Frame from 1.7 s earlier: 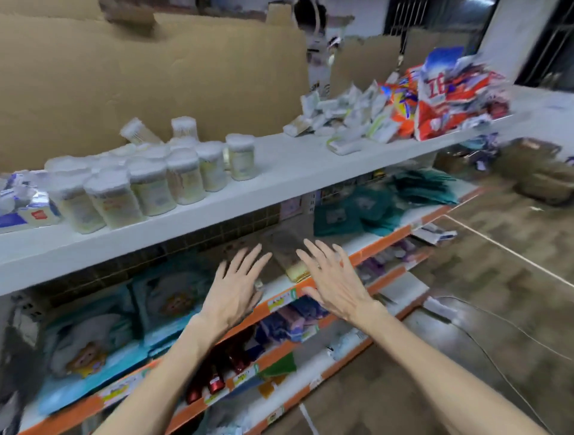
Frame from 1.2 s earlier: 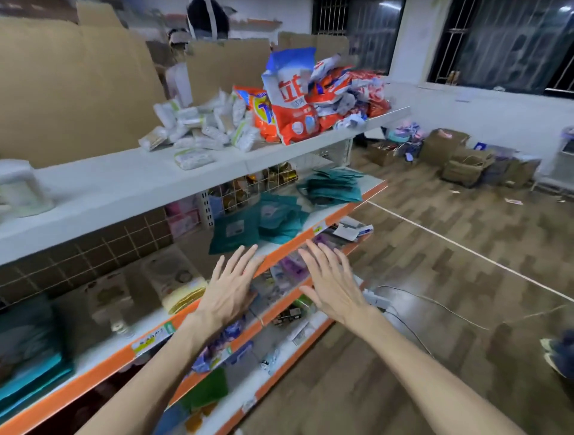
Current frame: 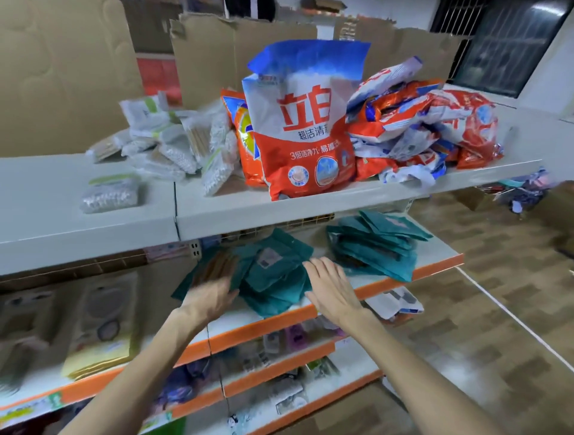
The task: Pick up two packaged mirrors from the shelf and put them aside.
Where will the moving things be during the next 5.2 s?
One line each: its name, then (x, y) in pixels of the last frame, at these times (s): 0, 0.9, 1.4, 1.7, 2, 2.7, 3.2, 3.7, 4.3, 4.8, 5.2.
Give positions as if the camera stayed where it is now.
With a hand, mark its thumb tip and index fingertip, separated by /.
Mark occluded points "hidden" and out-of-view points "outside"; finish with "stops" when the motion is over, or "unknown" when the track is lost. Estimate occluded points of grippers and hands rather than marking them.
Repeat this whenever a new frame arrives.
teal packaged round mirror: (201, 274) (210, 273) (221, 258) (210, 279) (207, 281) (212, 281) (216, 281) (216, 287) (202, 288) (194, 340) (79, 417)
teal packaged round mirror: (276, 258) (276, 258) (269, 260) (270, 259) (286, 258) (290, 252) (282, 277) (280, 275) (292, 261) (293, 297) (220, 328)
left hand: (234, 301)/(233, 263) (231, 287)/(222, 268) (218, 251)/(211, 254) (198, 280)/(195, 282) (193, 287)/(188, 291) (201, 284)/(196, 285) (204, 287)/(197, 287) (199, 293)/(197, 294) (179, 293)/(171, 296) (163, 367)/(159, 367) outside
right hand: (309, 296)/(308, 265) (300, 267)/(304, 256) (292, 258)/(301, 269) (296, 263)/(300, 266) (315, 255)/(314, 257) (271, 249)/(271, 245) (295, 263)/(309, 255) (293, 265)/(295, 266) (313, 250)/(319, 250) (321, 281)/(318, 284) (249, 312)/(247, 317)

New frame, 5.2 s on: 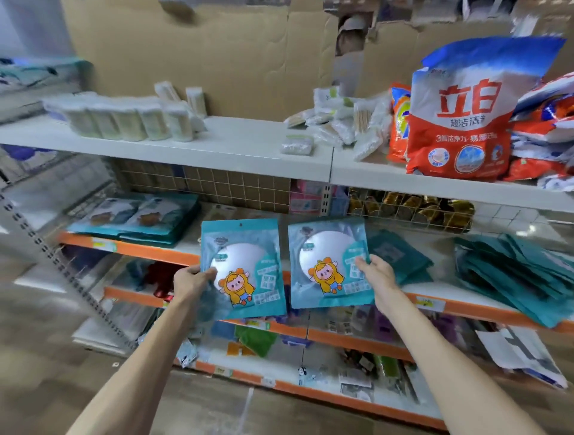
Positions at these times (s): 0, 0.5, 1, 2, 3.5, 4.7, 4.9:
teal packaged round mirror: (242, 267) (120, 256) (100, 225) (100, 202) (111, 211) hidden hidden
teal packaged round mirror: (329, 263) (203, 238) (164, 213) (131, 193) (129, 207) (89, 223) (89, 223)
left hand: (216, 272)/(215, 271) (93, 262)/(94, 262) (76, 230)/(74, 231) (79, 193)/(79, 194) (93, 211)/(96, 204) (210, 320)/(234, 291) (271, 348)/(303, 322)
right hand: (355, 258)/(352, 261) (239, 239)/(240, 241) (195, 219)/(203, 223) (169, 195)/(178, 203) (170, 212)/(178, 215) (228, 358)/(258, 330) (292, 398)/(329, 369)

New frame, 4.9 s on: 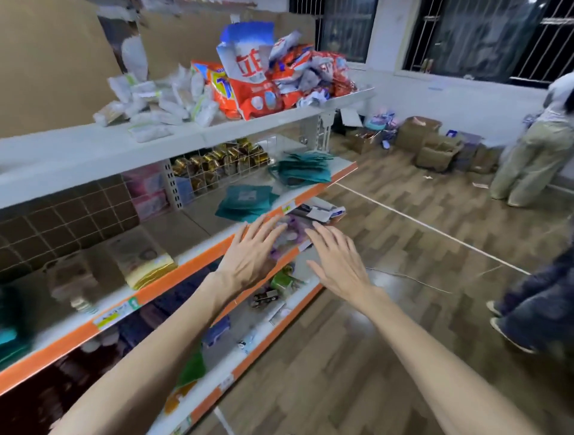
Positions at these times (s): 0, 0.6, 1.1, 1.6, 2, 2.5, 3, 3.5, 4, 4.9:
teal packaged green-rimmed mirror: (247, 199) (247, 199) (247, 199) (247, 199) (247, 199) (247, 199) (245, 199) (257, 193) (261, 189) (268, 167)
teal packaged orange-rimmed mirror: (310, 157) (310, 157) (310, 157) (310, 157) (310, 157) (310, 157) (311, 156) (315, 152) (304, 158) (298, 179)
left hand: (274, 258)/(282, 222) (318, 199)/(323, 174) (314, 180)/(312, 162) (299, 182)/(295, 164) (292, 168)/(286, 153) (276, 186)/(268, 173) (270, 195)/(258, 187) (277, 194)/(274, 190) (280, 186)/(278, 184) (270, 154)/(271, 155)
right hand: (308, 261)/(311, 230) (340, 200)/(339, 176) (336, 175)/(331, 158) (314, 178)/(306, 162) (312, 163)/(305, 148) (317, 160)/(310, 153) (323, 156)/(314, 151) (316, 153)/(317, 154) (311, 130)/(310, 134) (307, 165)/(308, 165)

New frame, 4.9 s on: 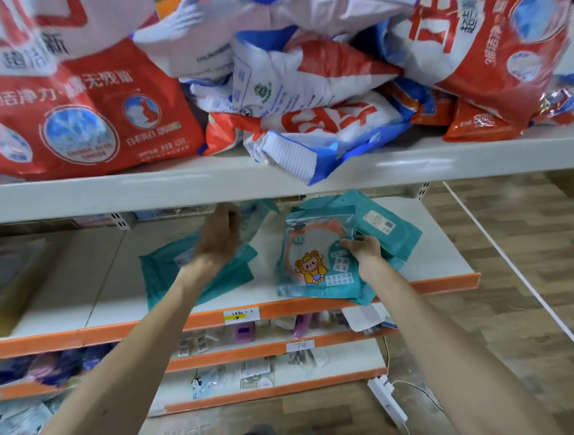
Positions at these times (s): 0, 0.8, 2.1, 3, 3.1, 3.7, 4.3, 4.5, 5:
teal packaged green-rimmed mirror: (239, 229) (231, 264) outside outside outside outside outside outside outside
teal packaged orange-rimmed mirror: (321, 253) (316, 257) (163, 401) outside outside outside outside outside outside
left hand: (234, 213)/(234, 216) (214, 254)/(207, 254) outside outside outside outside outside outside outside
right hand: (341, 242)/(345, 243) (337, 240)/(336, 244) (204, 364)/(203, 382) outside outside outside outside outside outside

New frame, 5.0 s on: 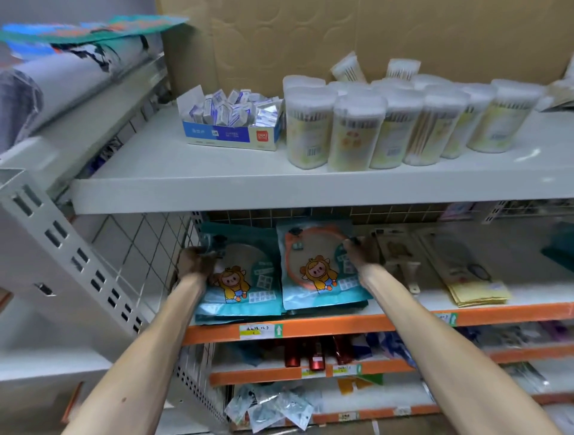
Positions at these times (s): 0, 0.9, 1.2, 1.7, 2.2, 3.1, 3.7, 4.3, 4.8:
teal packaged gray-rimmed mirror: (563, 244) (563, 244) (563, 244) (563, 244) (563, 244) (563, 244) (563, 244) (571, 250) outside
left hand: (218, 255)/(213, 253) (298, 260)/(293, 245) (411, 293)/(428, 249) outside outside outside outside outside outside
right hand: (348, 240)/(345, 245) (359, 258)/(359, 234) (457, 296)/(465, 263) outside outside outside outside outside outside

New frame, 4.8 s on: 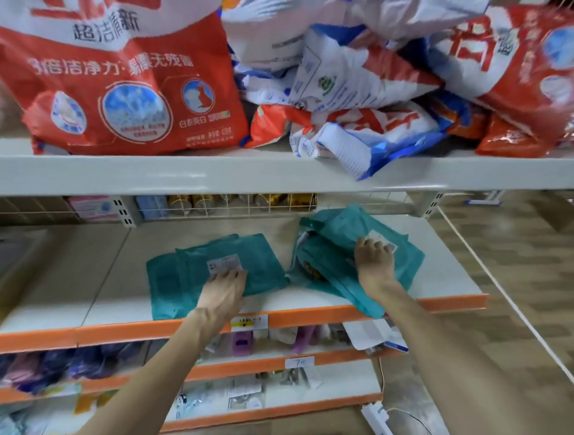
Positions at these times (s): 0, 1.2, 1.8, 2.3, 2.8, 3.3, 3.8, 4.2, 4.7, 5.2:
teal packaged gray-rimmed mirror: (229, 265) (232, 258) (236, 271) (240, 282) (203, 262) outside outside outside outside outside
teal packaged yellow-rimmed mirror: (370, 238) (334, 269) (331, 270) (333, 275) (323, 257) (212, 334) outside outside outside outside
left hand: (236, 294)/(242, 275) (220, 286)/(240, 265) (211, 234)/(212, 232) (217, 270)/(217, 268) (161, 272)/(154, 263) outside unknown
right hand: (358, 257)/(367, 240) (367, 267)/(365, 270) (366, 263)/(363, 266) (361, 262)/(360, 268) (356, 251)/(355, 259) (221, 361)/(218, 384) outside outside outside outside

